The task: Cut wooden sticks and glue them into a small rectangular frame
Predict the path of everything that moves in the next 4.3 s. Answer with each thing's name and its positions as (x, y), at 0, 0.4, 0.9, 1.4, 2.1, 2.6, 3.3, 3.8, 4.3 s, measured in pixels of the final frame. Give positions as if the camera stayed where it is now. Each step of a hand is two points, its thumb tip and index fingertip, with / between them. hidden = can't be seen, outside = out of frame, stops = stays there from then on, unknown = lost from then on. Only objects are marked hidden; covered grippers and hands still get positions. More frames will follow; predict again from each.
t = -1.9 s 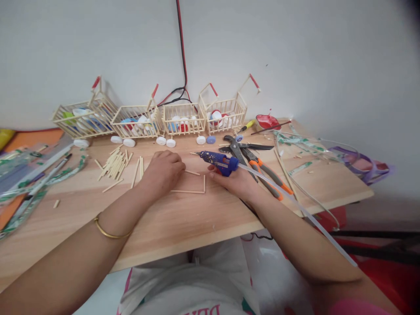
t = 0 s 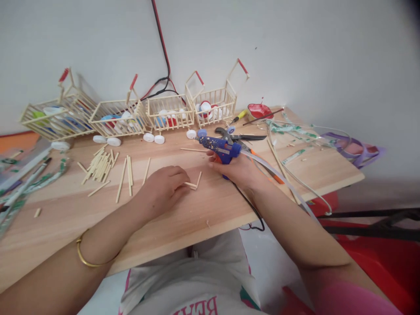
blue hot glue gun: (221, 149) (219, 153) (220, 152) (216, 155) (215, 157) (215, 157) (216, 156) (223, 149) (222, 150)
long wooden stick: (187, 184) (186, 180) (186, 179) (191, 183) (194, 188) (193, 188) (191, 185) (182, 178) (180, 177)
L-shaped glued stick frame: (198, 182) (195, 177) (199, 172) (202, 173) (202, 175) (202, 175) (200, 173) (189, 168) (187, 170)
left hand: (187, 186)/(190, 187) (186, 181)/(188, 183) (184, 179)/(190, 179) (187, 178)/(197, 176) (188, 182)/(198, 180) (187, 181)/(197, 179) (186, 179)/(196, 178) (181, 174)/(185, 173) (176, 176)/(181, 176)
right hand: (211, 165)/(209, 156) (209, 166)/(207, 160) (205, 170)/(211, 167) (203, 175)/(207, 171) (201, 178)/(204, 173) (202, 178)/(206, 176) (202, 174)/(206, 173) (208, 163)/(210, 164) (208, 165)/(211, 163)

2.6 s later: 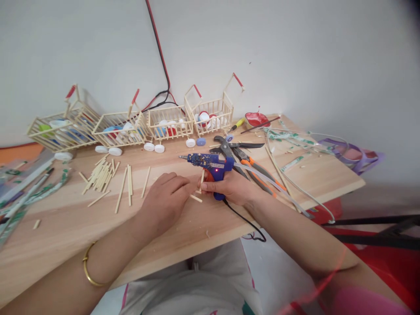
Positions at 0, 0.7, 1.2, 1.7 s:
blue hot glue gun: (214, 166) (215, 165) (222, 158) (221, 159)
long wooden stick: (193, 197) (191, 194) (182, 187) (180, 186)
L-shaped glued stick frame: (201, 184) (199, 182) (189, 177) (187, 178)
left hand: (186, 191)/(197, 188) (185, 188)/(195, 187) (180, 184)/(185, 182) (176, 185)/(181, 185)
right hand: (202, 187)/(205, 185) (201, 183)/(205, 182) (207, 172)/(209, 173) (208, 174)/(210, 172)

